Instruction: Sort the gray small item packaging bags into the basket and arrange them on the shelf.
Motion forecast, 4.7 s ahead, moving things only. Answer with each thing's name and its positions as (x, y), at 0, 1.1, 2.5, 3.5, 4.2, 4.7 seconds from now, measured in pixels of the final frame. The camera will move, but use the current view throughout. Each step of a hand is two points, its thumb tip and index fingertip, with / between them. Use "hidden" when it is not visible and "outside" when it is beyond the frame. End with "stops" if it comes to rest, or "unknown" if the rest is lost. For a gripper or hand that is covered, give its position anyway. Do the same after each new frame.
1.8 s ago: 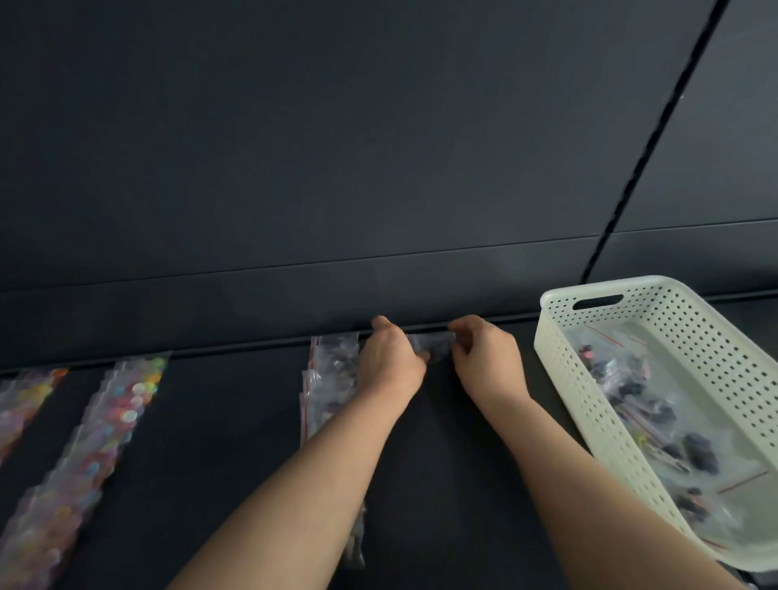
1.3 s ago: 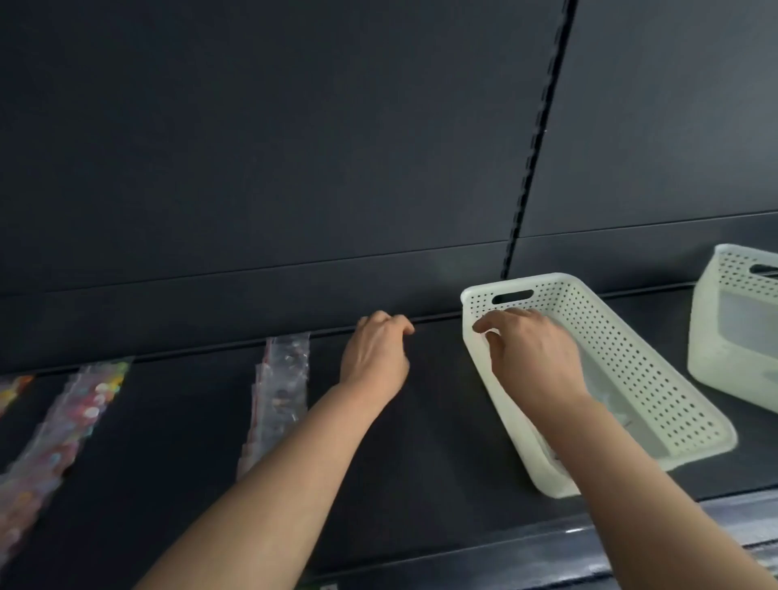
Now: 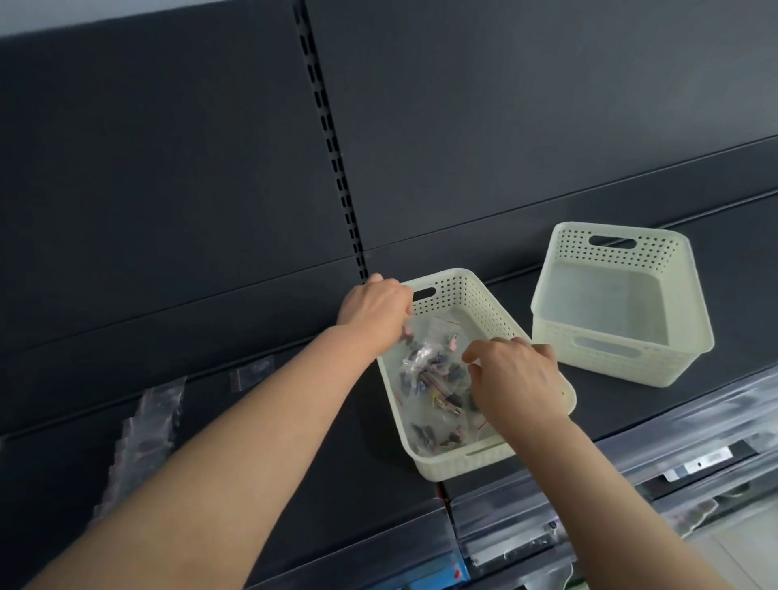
small clear zip bag of metal parts: hidden (255, 381) (259, 364) (255, 370) stops
small zip bag with pink parts: hidden hidden hidden (449, 340) (325, 332) (274, 387)
left hand: (401, 308)/(408, 309) (221, 373)/(228, 381) (233, 362)/(226, 351) (429, 328)/(431, 306) (301, 329)/(309, 319) (247, 394)/(251, 393)
right hand: (484, 362)/(462, 351) (256, 376)/(255, 384) (274, 356)/(274, 342) (492, 354)/(473, 344) (332, 361)/(341, 326) (278, 391)/(296, 366)

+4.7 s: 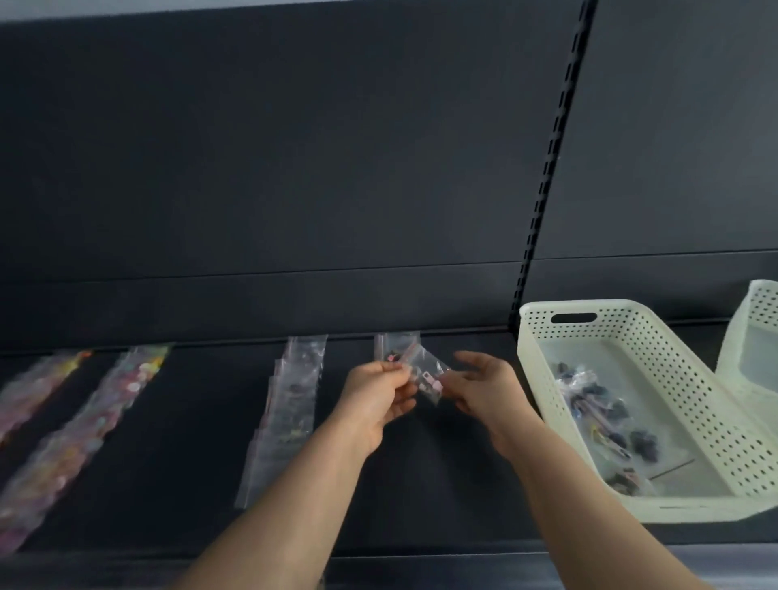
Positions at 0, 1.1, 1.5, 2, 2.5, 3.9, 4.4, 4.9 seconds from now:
small zip bag with pink parts: (424, 370) (399, 354) stops
small clear zip bag of gray parts: hidden hidden hidden hidden hidden (600, 336) (458, 344) (400, 379)
left hand: (408, 370)/(413, 370) (382, 351)/(373, 352) (373, 351)/(378, 353) (374, 340)/(378, 333) (528, 342)/(539, 338) (576, 324)/(582, 324) (436, 349)/(447, 342) (381, 379)/(384, 390)
right hand: (438, 376)/(451, 356) (413, 343)/(424, 327) (428, 348)/(419, 329) (424, 345)/(421, 331) (601, 362)/(580, 341) (615, 363)/(626, 322) (482, 341)/(471, 342) (420, 384)/(421, 367)

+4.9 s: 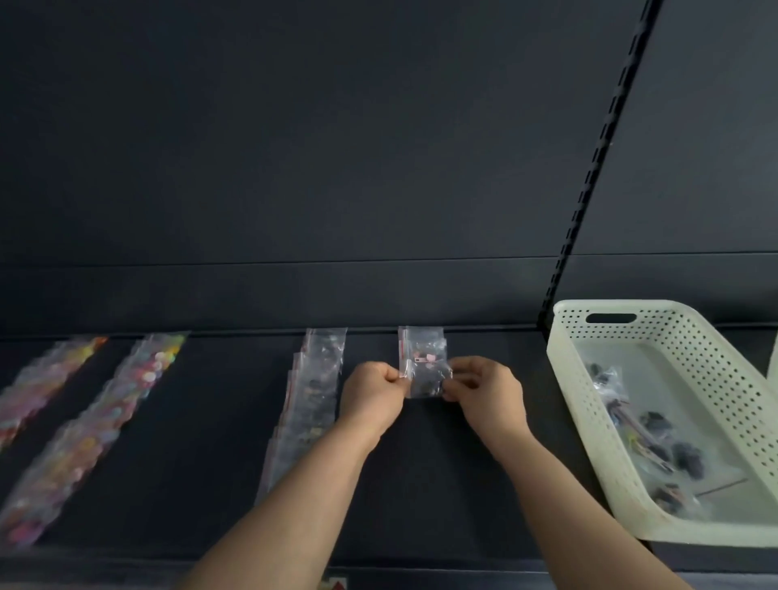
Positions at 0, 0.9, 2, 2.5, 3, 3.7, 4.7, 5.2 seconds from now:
small clear zip bag of metal parts: hidden hidden (654, 407) (641, 363) (495, 345) (431, 380) stops
left hand: (406, 378)/(409, 390) (472, 340)/(468, 340) (639, 381)/(645, 381) (623, 344)/(633, 320) (475, 333)/(469, 321) (414, 373)/(398, 358) (590, 365)/(583, 357) (615, 384)/(620, 378)
right hand: (447, 385)/(448, 367) (520, 351)/(507, 340) (754, 417)/(712, 384) (675, 343)/(665, 352) (509, 364)/(512, 354) (446, 372)/(451, 367) (710, 395)/(685, 379) (753, 416)/(725, 392)

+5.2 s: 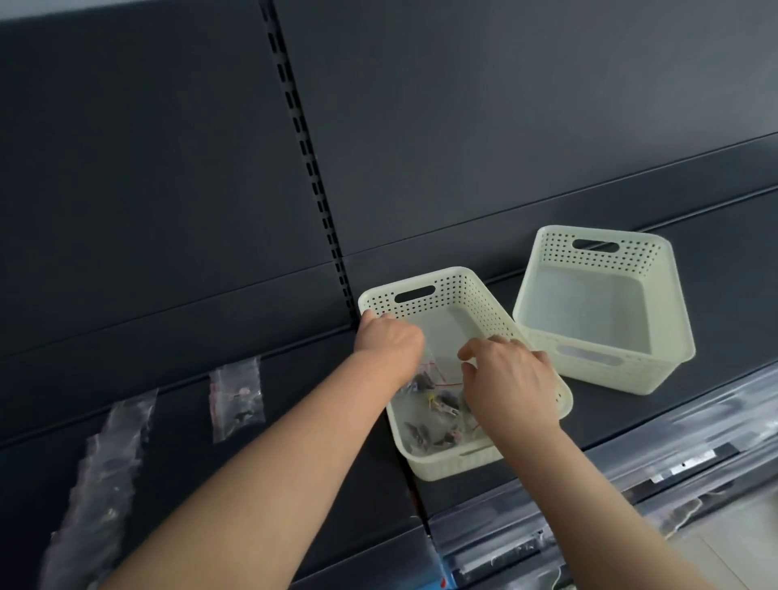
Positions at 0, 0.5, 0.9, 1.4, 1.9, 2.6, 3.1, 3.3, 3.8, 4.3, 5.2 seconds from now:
small clear zip bag of gray parts: hidden (419, 341) (324, 364) (260, 437) (247, 420) (235, 433) (235, 433) (235, 433) hidden hidden hidden
small zip bag with yellow parts: (442, 405) (442, 405) (442, 405) (442, 405) (442, 405) (442, 405) (442, 405) (438, 390) (423, 345) (272, 375) (239, 400)
left hand: (398, 362)/(404, 354) (412, 333)/(417, 336) (301, 360)/(307, 355) (229, 456)/(234, 457) (213, 426)/(199, 418) (303, 370)/(302, 363) (423, 360)/(434, 356) (451, 379)/(455, 365) (415, 330)/(409, 334) (248, 362)/(250, 367) (214, 384)/(219, 387)
right hand: (476, 358)/(462, 343) (467, 344)/(459, 320) (334, 349)/(332, 330) (266, 437)/(270, 410) (245, 424)/(254, 393) (362, 366)/(346, 353) (489, 364)/(466, 344) (494, 362)/(472, 339) (483, 344)/(463, 313) (282, 381)/(299, 347) (246, 402)/(241, 410)

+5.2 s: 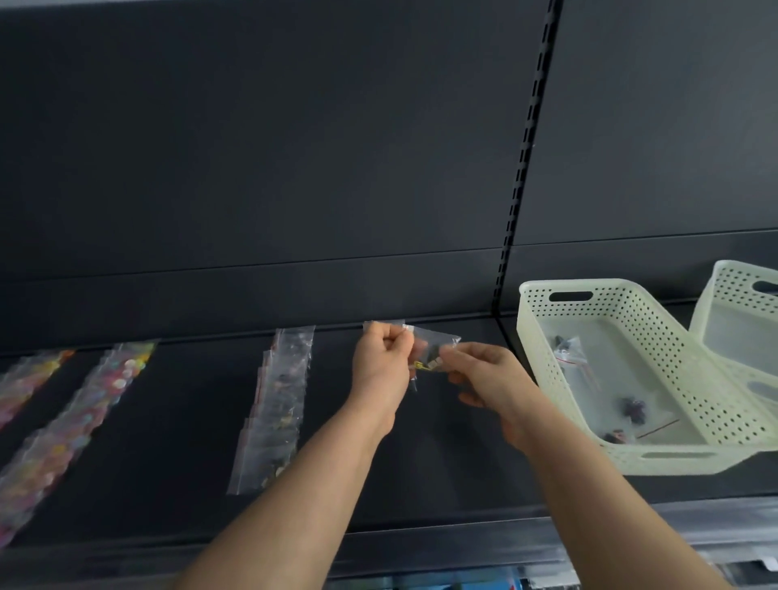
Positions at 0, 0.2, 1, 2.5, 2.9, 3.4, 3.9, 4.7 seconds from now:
small zip bag with yellow parts: (430, 350) (424, 355) (409, 384) (392, 398) (392, 398) (392, 398) (392, 398) hidden
left hand: (403, 331)/(409, 334) (403, 333)/(406, 339) (381, 365)/(384, 369) (574, 335)/(583, 333) (573, 346)/(575, 347) (587, 345)/(587, 345) (596, 376)/(589, 365) (457, 335)/(468, 336)
right hand: (440, 353)/(435, 359) (438, 349)/(434, 363) (422, 382)/(421, 365) (660, 367)/(633, 346) (667, 373)/(640, 356) (665, 370)/(639, 348) (667, 369)/(642, 346) (505, 340)/(491, 333)

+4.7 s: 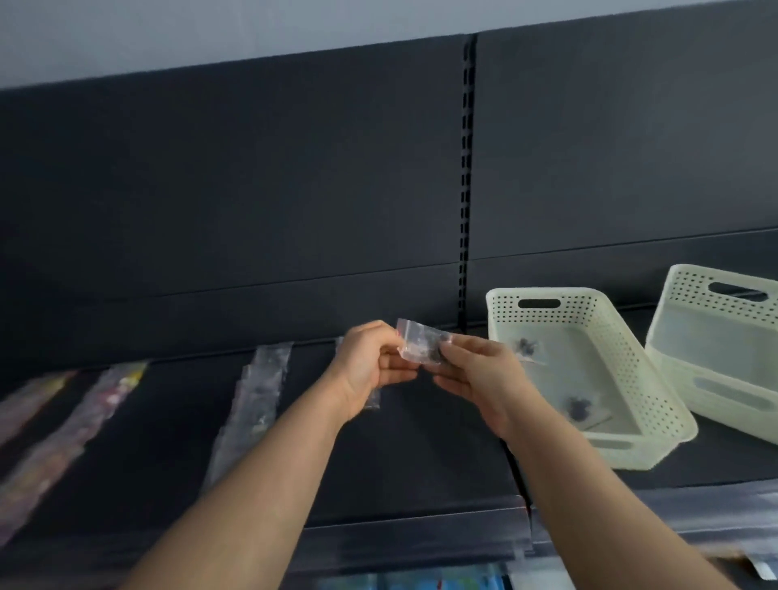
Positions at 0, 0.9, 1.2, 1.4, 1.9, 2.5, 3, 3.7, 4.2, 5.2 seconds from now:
small clear zip bag of dark metal parts: (424, 343) (354, 412) (356, 414) (356, 414) (356, 414) (356, 414) hidden hidden hidden hidden
small zip bag with black parts: (581, 410) (581, 410) (581, 410) (581, 410) (581, 410) (577, 374) (481, 353) (365, 416) (351, 425) (355, 418)
left hand: (399, 343)/(407, 344) (336, 411)/(327, 398) (336, 395)/(327, 380) (377, 373)/(381, 366) (557, 361)/(569, 360) (577, 368)/(569, 360) (467, 359)/(467, 342) (344, 414)/(349, 417) (336, 421)/(323, 407) (519, 335)/(528, 338)
right hand: (442, 347)/(431, 341) (369, 399)/(381, 383) (385, 387)/(387, 375) (434, 369)/(426, 361) (631, 381)/(606, 357) (657, 393)/(631, 347) (495, 339)/(491, 346) (380, 421)/(384, 400) (373, 418)/(383, 393) (602, 357)/(581, 345)

